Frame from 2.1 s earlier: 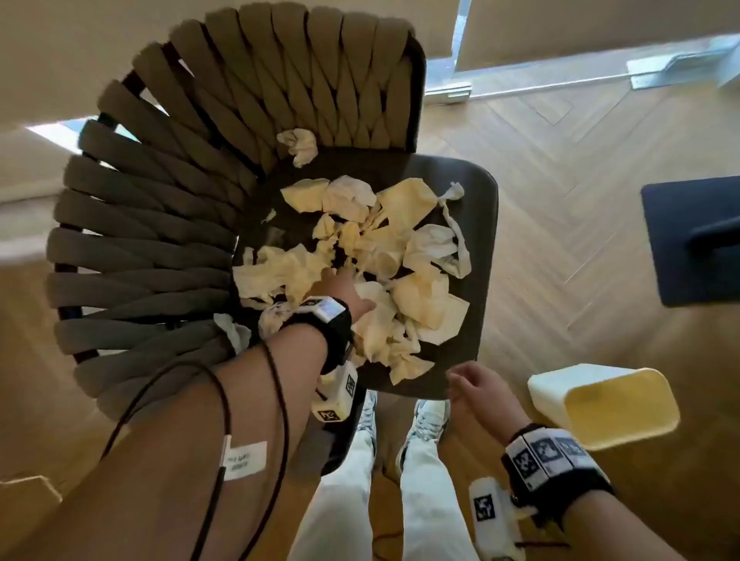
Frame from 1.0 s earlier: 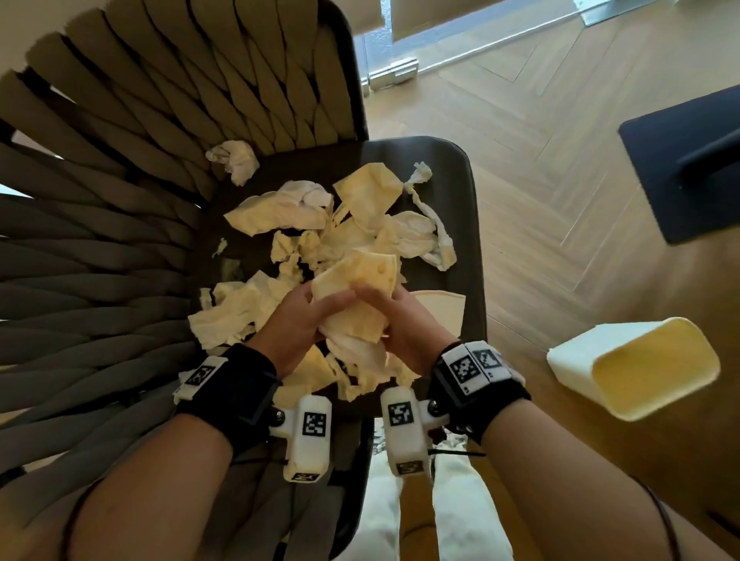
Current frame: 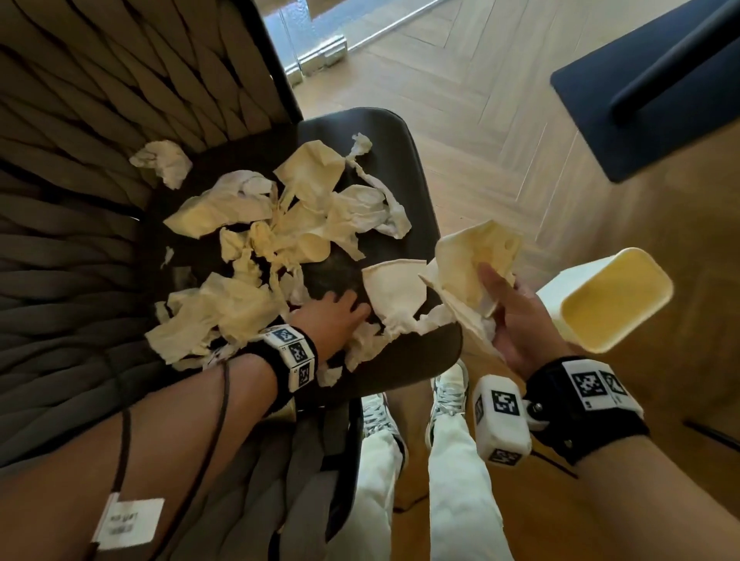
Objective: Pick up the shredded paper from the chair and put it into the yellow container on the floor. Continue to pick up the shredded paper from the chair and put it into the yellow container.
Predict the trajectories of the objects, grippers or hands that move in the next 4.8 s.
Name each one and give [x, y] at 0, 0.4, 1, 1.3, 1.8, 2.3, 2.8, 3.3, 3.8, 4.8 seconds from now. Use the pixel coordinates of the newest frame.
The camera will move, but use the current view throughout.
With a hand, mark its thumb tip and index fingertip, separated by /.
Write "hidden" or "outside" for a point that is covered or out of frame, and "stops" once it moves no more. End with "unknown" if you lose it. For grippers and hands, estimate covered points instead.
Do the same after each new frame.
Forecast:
flattened cream paper cup with tissue: [474, 268] [485, 274] outside [701, 291] [618, 315] hidden hidden hidden hidden hidden
torn white tissue bunch: [361, 344] [345, 280] [705, 304] [708, 277] [671, 276] [594, 296] [594, 296] hidden hidden hidden
flattened white paper cup: [395, 289] [395, 289] [395, 289] [395, 289] hidden hidden hidden [409, 285] [415, 259] [316, 198]
bunch of cream tissue shreds: [324, 222] [324, 222] [324, 222] [324, 222] [324, 222] [324, 222] [324, 222] [324, 222] [333, 212] [256, 218]
left hand: [344, 339]/[366, 303] [350, 278]/[355, 267] [699, 308]/[710, 302] [707, 284]/[721, 281] [681, 289]/[694, 285] [613, 303]/[602, 298] [523, 243]/[514, 253] [409, 327]/[393, 268] [358, 242]/[377, 207] [241, 212]/[234, 200]
right hand: [483, 265]/[473, 260] [498, 268]/[483, 263] outside [679, 306]/[684, 303] [669, 320]/[647, 321] [673, 328]/[654, 327] [604, 270]/[587, 272] [417, 285]/[423, 276] [423, 250]/[426, 243] [300, 173]/[302, 149]

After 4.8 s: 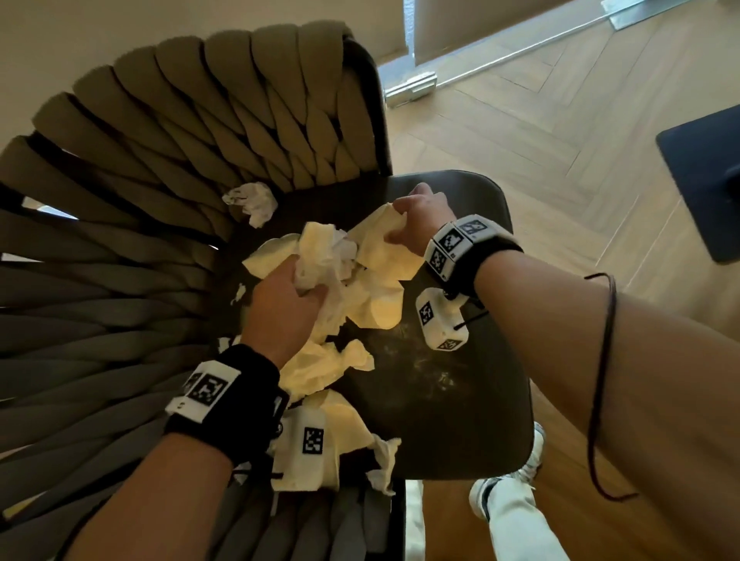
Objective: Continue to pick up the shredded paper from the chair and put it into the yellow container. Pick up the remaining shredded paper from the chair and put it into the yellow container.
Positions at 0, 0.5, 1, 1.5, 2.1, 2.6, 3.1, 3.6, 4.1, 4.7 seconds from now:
flattened white paper cup: [395, 259] [404, 271] [457, 296] [542, 356] outside hidden hidden hidden hidden hidden
flattened cream paper cup: [379, 231] [381, 238] [469, 254] [570, 317] outside hidden hidden hidden hidden hidden
bunch of cream tissue shreds: [335, 278] [377, 302] [383, 309] [443, 327] outside outside outside hidden hidden hidden
large crumpled cream tissue: [318, 364] [318, 364] [318, 364] [318, 364] [318, 364] [318, 364] [318, 364] [318, 364] [329, 352] [384, 332]
left hand: [327, 281]/[320, 264] [388, 323]/[363, 277] [391, 321]/[356, 269] [441, 317]/[431, 321] outside outside/[719, 388] [722, 400]/[711, 406] [367, 364]/[355, 337] [315, 355]/[322, 340] [356, 290]/[361, 282]
right hand: [385, 234]/[390, 206] [389, 259]/[404, 218] [457, 283]/[480, 266] [552, 349]/[568, 340] outside outside outside/[733, 451] [493, 370]/[489, 373] [348, 373]/[366, 342] [396, 310]/[387, 311]

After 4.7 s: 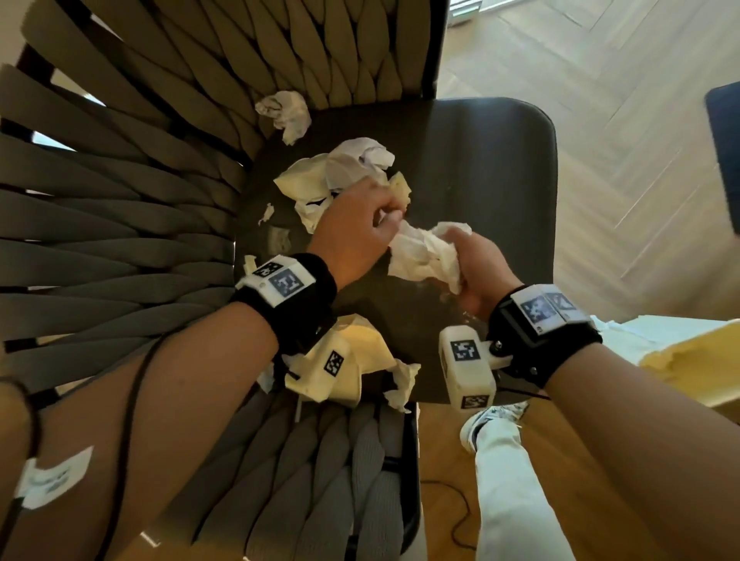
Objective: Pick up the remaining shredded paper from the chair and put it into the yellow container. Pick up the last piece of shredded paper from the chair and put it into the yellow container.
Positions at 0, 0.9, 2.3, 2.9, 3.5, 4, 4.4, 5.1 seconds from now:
large crumpled cream tissue: [425, 254] [464, 273] [643, 371] outside outside hidden hidden hidden
squashed yellowish paper cup: [364, 345] [364, 345] [625, 341] outside outside hidden hidden hidden
small twisted tissue scrap: [401, 384] [401, 384] [401, 384] [401, 384] [401, 384] [401, 384] [427, 368] [390, 328]
left hand: [401, 209]/[404, 203] [454, 280]/[454, 265] [630, 338]/[614, 283] outside [737, 373]/[733, 373] [432, 359]/[418, 329] [418, 365]/[415, 364] [292, 362]/[311, 314]
right hand: [435, 236]/[424, 238] [458, 240]/[442, 250] [672, 354]/[662, 356] outside/[739, 397] outside/[735, 391] [542, 351]/[532, 351] [430, 336]/[427, 351] [387, 287]/[380, 301]

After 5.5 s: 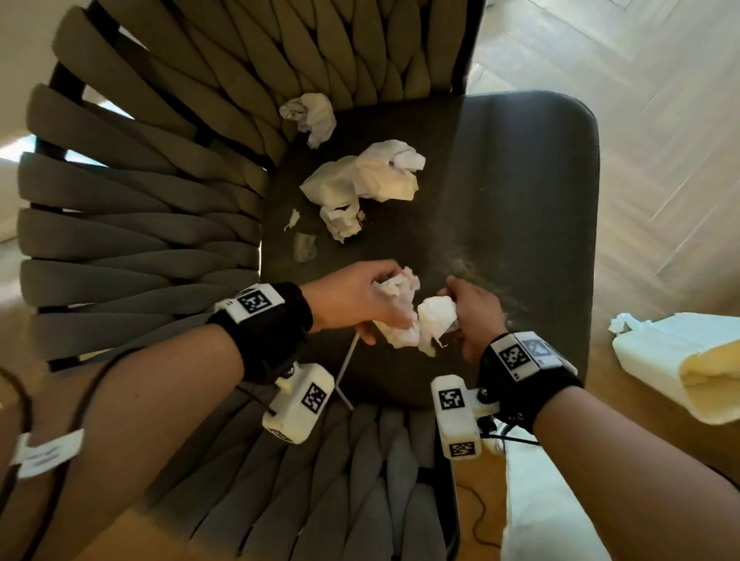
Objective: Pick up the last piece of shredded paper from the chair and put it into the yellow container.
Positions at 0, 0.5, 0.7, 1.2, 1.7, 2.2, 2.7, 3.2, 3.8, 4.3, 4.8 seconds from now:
crumpled lilac-white paper wad: [398, 307] [464, 279] [485, 286] [472, 324] [492, 337] [500, 335] [516, 352] [517, 344] [668, 391] outside outside
white bendy straw: [346, 364] [346, 364] [358, 354] [329, 355] [342, 290] [327, 266] [311, 241] [342, 235] [733, 344] outside hidden
small crumpled cream tissue: [341, 221] [341, 221] [341, 221] [341, 221] [341, 221] [329, 233] [337, 225] [350, 254] [636, 306] outside hidden
left hand: [410, 321]/[412, 296] [450, 278]/[431, 254] [364, 346]/[333, 341] [307, 356]/[304, 350] [330, 302]/[317, 297] [322, 261]/[317, 262] [336, 218]/[290, 211] [358, 245]/[349, 243] [674, 299]/[668, 308] outside outside
right hand: [449, 279]/[438, 292] [470, 239]/[455, 250] [488, 247]/[477, 258] [462, 278]/[456, 296] [482, 295]/[474, 315] [490, 294]/[482, 313] [506, 310]/[497, 329] [506, 303]/[497, 323] [677, 343]/[660, 361] outside outside

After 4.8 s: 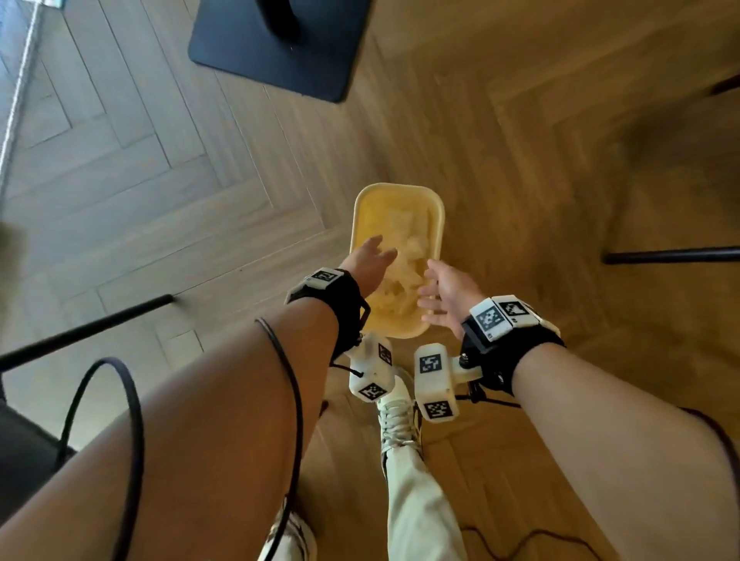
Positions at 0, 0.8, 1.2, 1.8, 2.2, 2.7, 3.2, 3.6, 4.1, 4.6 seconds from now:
crumpled lilac-white paper wad: [396, 314] [355, 298] hidden hidden hidden hidden hidden hidden hidden hidden
left hand: [398, 247]/[382, 235] [310, 285]/[313, 289] outside outside outside outside outside outside outside outside
right hand: [427, 261]/[422, 277] [405, 289]/[400, 299] outside outside outside outside outside outside outside outside

